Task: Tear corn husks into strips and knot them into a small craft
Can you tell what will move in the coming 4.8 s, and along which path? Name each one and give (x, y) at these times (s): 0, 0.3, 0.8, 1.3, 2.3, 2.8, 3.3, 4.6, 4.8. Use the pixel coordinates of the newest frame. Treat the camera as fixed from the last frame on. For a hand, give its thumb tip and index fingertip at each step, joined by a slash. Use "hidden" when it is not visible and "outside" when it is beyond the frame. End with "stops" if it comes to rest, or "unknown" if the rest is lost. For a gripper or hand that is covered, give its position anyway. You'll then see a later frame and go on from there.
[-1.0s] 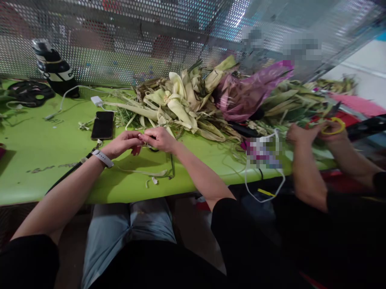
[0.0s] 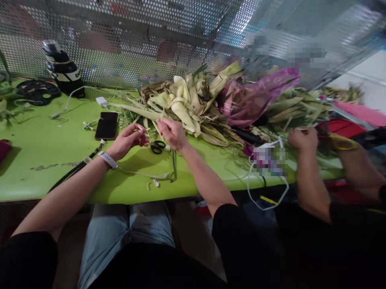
left hand: (146, 132)/(144, 132) (146, 129)/(146, 129) (147, 134)/(143, 133) (148, 136)/(145, 135) (143, 128)/(140, 128) (145, 132)/(144, 129) (147, 132)/(143, 130) (147, 132)/(142, 143) (150, 134)/(144, 144)
right hand: (154, 123)/(160, 135) (146, 135)/(148, 137) (149, 135)/(152, 139) (147, 132)/(152, 138) (145, 132)/(150, 139) (146, 134)/(146, 138) stops

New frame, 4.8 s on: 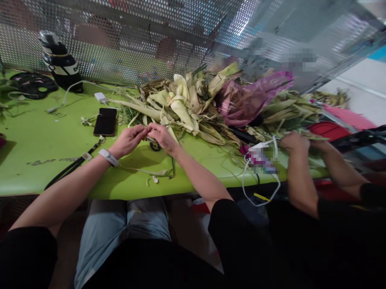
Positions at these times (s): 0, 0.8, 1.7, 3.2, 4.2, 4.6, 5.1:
left hand: (150, 131)/(143, 141) (150, 129)/(145, 137) (148, 132)/(143, 140) (147, 127)/(145, 124) (151, 135)/(150, 134) (153, 143)/(151, 141) (147, 129)/(147, 127)
right hand: (147, 133)/(147, 135) (149, 128)/(150, 129) (151, 134)/(151, 133) (148, 124)/(149, 127) (149, 125)/(157, 135) (145, 131)/(153, 137) (149, 127)/(157, 136)

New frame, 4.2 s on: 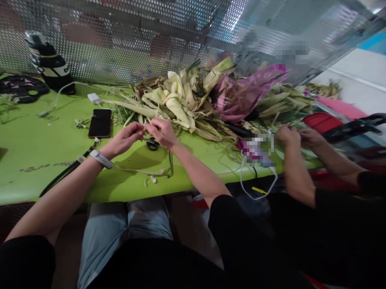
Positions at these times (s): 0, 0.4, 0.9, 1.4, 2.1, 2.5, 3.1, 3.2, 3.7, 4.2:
left hand: (147, 135)/(146, 134) (150, 143)/(147, 141) (143, 130)/(143, 127) (143, 131)/(138, 126) (136, 120)/(133, 123) (144, 129)/(138, 137) stops
right hand: (145, 125)/(153, 134) (141, 132)/(150, 137) (145, 127)/(153, 136) (141, 136)/(143, 138) (142, 132)/(143, 134) (144, 128)/(146, 132) (145, 133)/(148, 135) (146, 131)/(148, 133) (144, 131)/(146, 130) (142, 131)/(142, 130)

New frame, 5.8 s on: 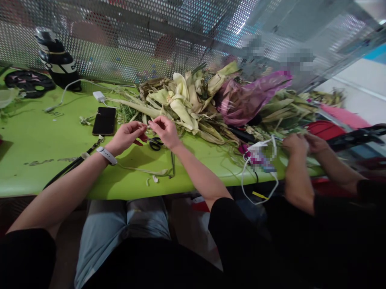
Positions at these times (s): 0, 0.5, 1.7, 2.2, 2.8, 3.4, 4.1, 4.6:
small knotted corn husk strip craft: (148, 126) (149, 131) (145, 130) (146, 134) (145, 134) (145, 129) (143, 131) (144, 132)
left hand: (149, 129)/(147, 132) (152, 135)/(147, 137) (148, 129)/(144, 129) (148, 128)/(146, 133) (150, 136)/(151, 120) (150, 133)/(148, 128) (145, 136)/(144, 135) (145, 135)/(144, 133)
right hand: (148, 123)/(153, 127) (145, 124)/(153, 132) (144, 132)/(148, 139) (148, 129)/(153, 140) (145, 127)/(148, 141) (146, 124)/(148, 134) (144, 131)/(148, 138) (146, 132)/(150, 139)

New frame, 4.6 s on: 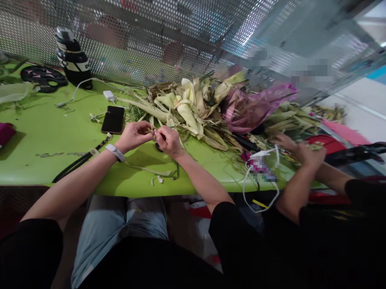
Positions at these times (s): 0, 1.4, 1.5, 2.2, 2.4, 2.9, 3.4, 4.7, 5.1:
small knotted corn husk strip craft: (153, 132) (153, 129) (152, 131) (157, 139) (156, 137) (152, 135) (151, 138) (150, 134) (150, 133)
left hand: (153, 135)/(152, 133) (155, 131)/(153, 130) (153, 132)/(152, 131) (161, 144)/(160, 141) (162, 142)/(159, 141) (156, 142)/(154, 140) (156, 140)/(152, 143) (151, 134)/(151, 136) (150, 133)/(151, 134)

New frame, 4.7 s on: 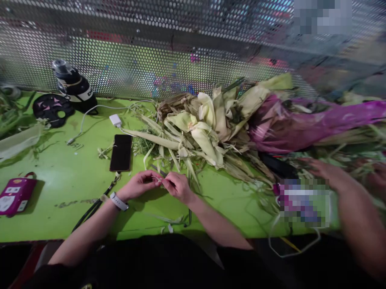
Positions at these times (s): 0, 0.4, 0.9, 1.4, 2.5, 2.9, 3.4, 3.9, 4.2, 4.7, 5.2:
small knotted corn husk strip craft: (160, 181) (160, 181) (160, 181) (160, 178) (162, 177) (161, 181) (161, 182) (157, 177) (156, 174) (157, 181) (155, 183)
left hand: (161, 184)/(162, 181) (160, 185)/(162, 178) (160, 184)/(160, 181) (162, 182)/(161, 183) (167, 184)/(166, 178) (162, 188)/(163, 191) (160, 188)/(162, 186) (153, 180)/(157, 176) (153, 179)/(155, 170) (154, 187)/(157, 177) (157, 189)/(154, 181)
right hand: (162, 181)/(165, 186) (160, 183)/(164, 188) (160, 183)/(163, 187) (160, 181)/(164, 185) (166, 176)/(169, 182) (160, 183)/(164, 186) (162, 177)/(165, 184) (169, 172)/(165, 175) (162, 179)/(162, 174) (160, 181)/(159, 181) (158, 183)/(159, 184)

